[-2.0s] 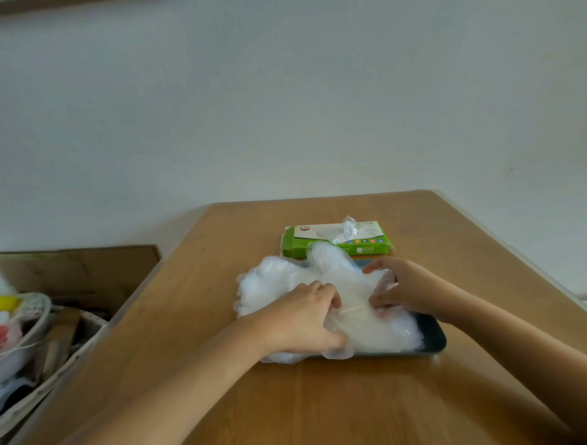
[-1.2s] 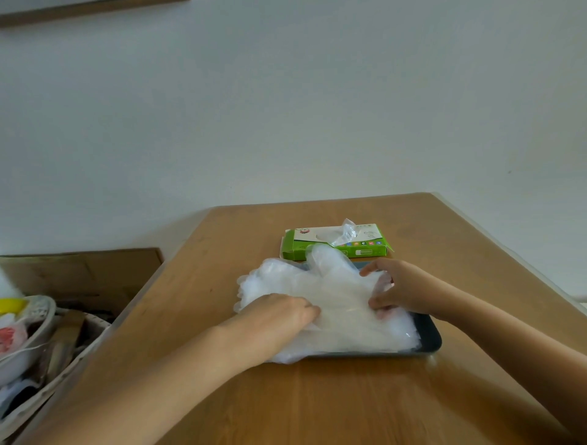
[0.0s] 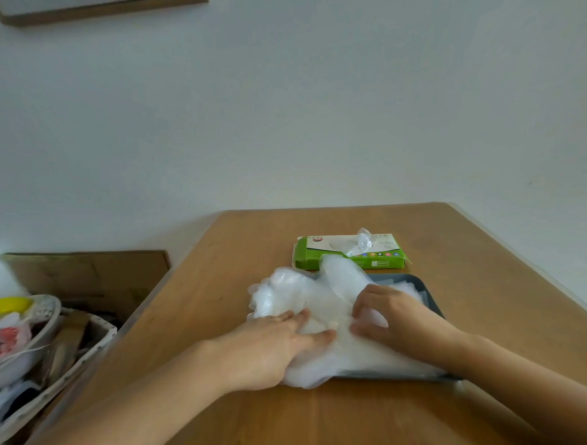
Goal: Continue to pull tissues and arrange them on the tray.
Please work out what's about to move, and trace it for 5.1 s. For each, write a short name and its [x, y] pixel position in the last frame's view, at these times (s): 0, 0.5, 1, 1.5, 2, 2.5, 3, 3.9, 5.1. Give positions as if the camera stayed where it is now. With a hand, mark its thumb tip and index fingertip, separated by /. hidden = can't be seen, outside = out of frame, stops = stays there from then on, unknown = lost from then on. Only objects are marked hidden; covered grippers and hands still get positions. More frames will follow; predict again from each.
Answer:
clear plastic glove: [361, 241] [361, 241] [361, 241] [361, 241] [361, 241] [361, 238] [381, 212] [364, 235] [367, 283]
left hand: [286, 343]/[341, 324] [330, 301]/[345, 293] [369, 307]/[342, 288] [317, 323]/[288, 285] [269, 298]/[260, 286] [327, 249]/[325, 232] [321, 255]/[326, 236] [344, 216]/[371, 233] [339, 282]/[324, 276]
right hand: [348, 325]/[348, 315] [356, 361]/[346, 295] [359, 360]/[352, 292] [366, 364]/[365, 291] [398, 283]/[389, 268] [347, 241]/[346, 241] [389, 171]/[379, 178] [382, 271]/[363, 236] [381, 198]/[375, 216]

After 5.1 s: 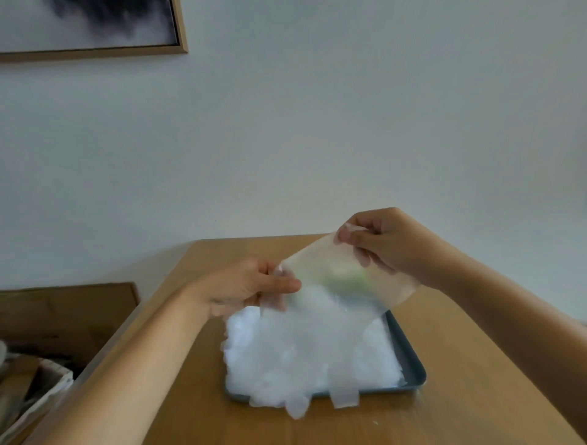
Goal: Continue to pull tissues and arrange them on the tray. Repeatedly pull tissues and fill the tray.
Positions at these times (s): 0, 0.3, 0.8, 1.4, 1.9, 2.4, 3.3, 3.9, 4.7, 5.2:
clear plastic glove: [330, 303] [289, 289] [310, 340] [325, 342] [316, 332] [313, 342] [308, 337] [303, 346] [310, 356] [321, 353]
left hand: [306, 303]/[294, 298] [274, 266]/[263, 273] [261, 326]/[251, 315] [343, 316]/[353, 309] [340, 349]/[351, 331] [302, 363]/[318, 364] [335, 346]/[319, 318] [282, 356]/[278, 311] [298, 323]/[280, 319] [324, 363]/[301, 384]
right hand: [340, 229]/[336, 244] [330, 248]/[321, 262] [359, 311]/[356, 318] [354, 310]/[353, 317] [325, 304]/[310, 299] [335, 361]/[318, 326] [342, 361]/[323, 317] [335, 362]/[323, 318] [343, 387]/[320, 321] [344, 389]/[315, 322]

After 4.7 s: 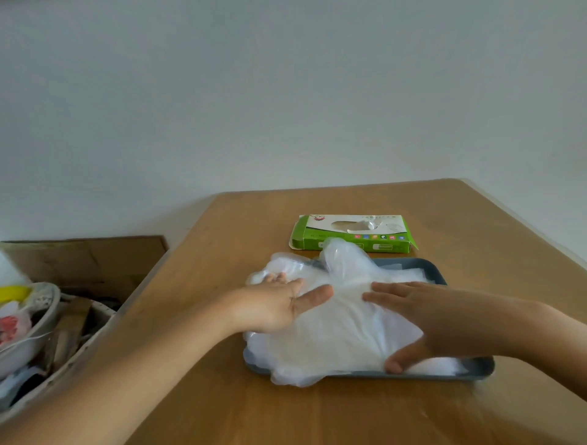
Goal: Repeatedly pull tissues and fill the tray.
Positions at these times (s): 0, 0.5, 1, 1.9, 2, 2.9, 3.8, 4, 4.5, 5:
clear plastic glove: [341, 319] [353, 317] [344, 314] stops
clear plastic glove: hidden hidden hidden hidden hidden [360, 228] [357, 223] [359, 218] [361, 207] [383, 201]
left hand: [330, 293]/[308, 282] [361, 341]/[333, 361] [317, 260]/[292, 286] [341, 235]/[334, 213] [341, 235]/[333, 213] [349, 231]/[341, 224] [347, 225]/[347, 218] [345, 236]/[344, 220] [341, 225]/[353, 217] [382, 235]/[377, 222]
right hand: [384, 369]/[355, 288] [385, 371]/[349, 289] [376, 254]/[370, 253] [348, 225]/[341, 226] [346, 229]/[331, 228] [348, 207]/[354, 212] [356, 203]/[356, 213] [376, 197]/[379, 212] [354, 186]/[363, 175] [380, 182]/[365, 190]

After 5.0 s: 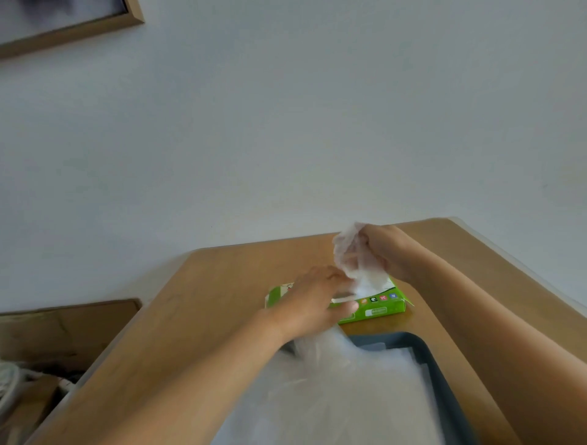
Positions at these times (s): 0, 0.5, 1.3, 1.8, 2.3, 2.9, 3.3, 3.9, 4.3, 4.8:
clear plastic glove: [359, 259] [393, 239] [334, 327] [275, 315] [279, 337] [313, 407] [306, 401] [316, 409] [317, 416] [324, 410]
left hand: [360, 303]/[356, 282] [331, 267]/[336, 261] [305, 340]/[317, 331] [239, 308]/[233, 322] [219, 338]/[215, 346] [222, 336]/[219, 338] outside/[361, 414] outside/[288, 391] [284, 386]/[281, 338] [320, 422]/[302, 361]
right hand: [353, 237]/[337, 247] [378, 168]/[354, 201] [390, 219]/[339, 282] [287, 283]/[260, 263] [306, 325]/[294, 289] [373, 391]/[354, 342] [375, 393]/[358, 341] outside/[337, 399] outside/[342, 398] outside/[343, 395]

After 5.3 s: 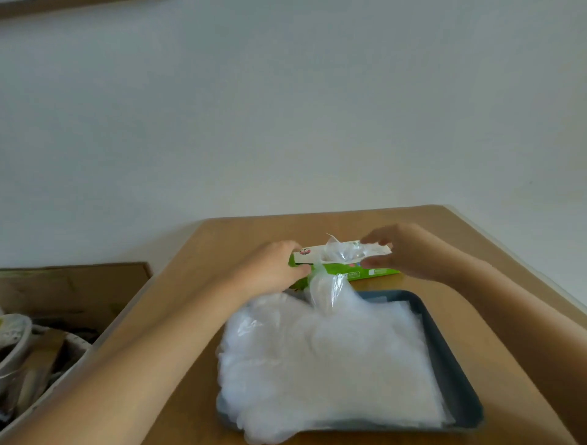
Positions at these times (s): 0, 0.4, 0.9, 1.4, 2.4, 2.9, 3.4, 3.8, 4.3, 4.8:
clear plastic glove: [342, 250] [344, 234] [404, 238] [388, 259] [319, 339] [319, 337] [334, 343] [332, 352] stops
left hand: [310, 265]/[303, 250] [319, 277]/[321, 258] [337, 200]/[343, 192] [373, 254]/[385, 257] [247, 299]/[243, 313] [369, 341]/[360, 304] [361, 362]/[334, 300] [303, 372]/[290, 305] [312, 261]/[303, 240] [318, 264]/[310, 243]
right hand: [360, 266]/[359, 244] [348, 221]/[351, 228] [372, 177]/[374, 189] [397, 263]/[395, 256] [379, 320]/[391, 336] [381, 317]/[388, 329] [382, 392]/[358, 322] [406, 390]/[368, 327] [321, 258]/[333, 266] [341, 250]/[340, 255]

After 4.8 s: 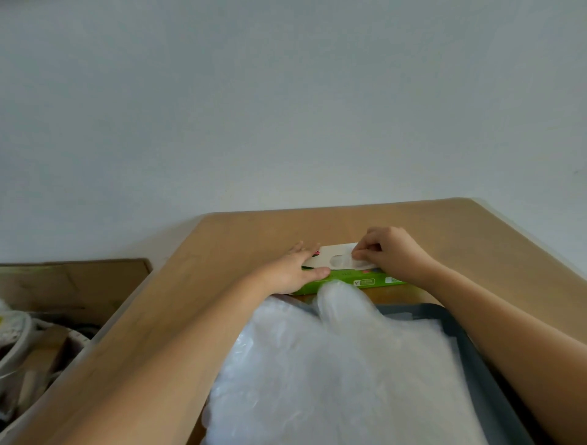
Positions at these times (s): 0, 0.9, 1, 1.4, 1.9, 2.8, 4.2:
green and white glove box: [347, 270] [358, 273] [358, 273] [358, 273] [358, 273] [373, 271] [524, 277]
clear plastic glove: hidden [355, 254] [354, 254] [341, 245] [353, 245] [383, 235] [443, 278]
left hand: [329, 269]/[320, 243] [347, 259]/[337, 258] [341, 248]/[334, 254] [341, 216]/[329, 234] [350, 240]/[343, 245] [367, 260]/[355, 272] [423, 207]/[463, 212]
right hand: [356, 253]/[354, 258] [361, 237]/[377, 257] [376, 230]/[368, 243] [339, 258]/[345, 227] [358, 224]/[357, 237] [407, 207]/[396, 210] [394, 161]/[392, 177]

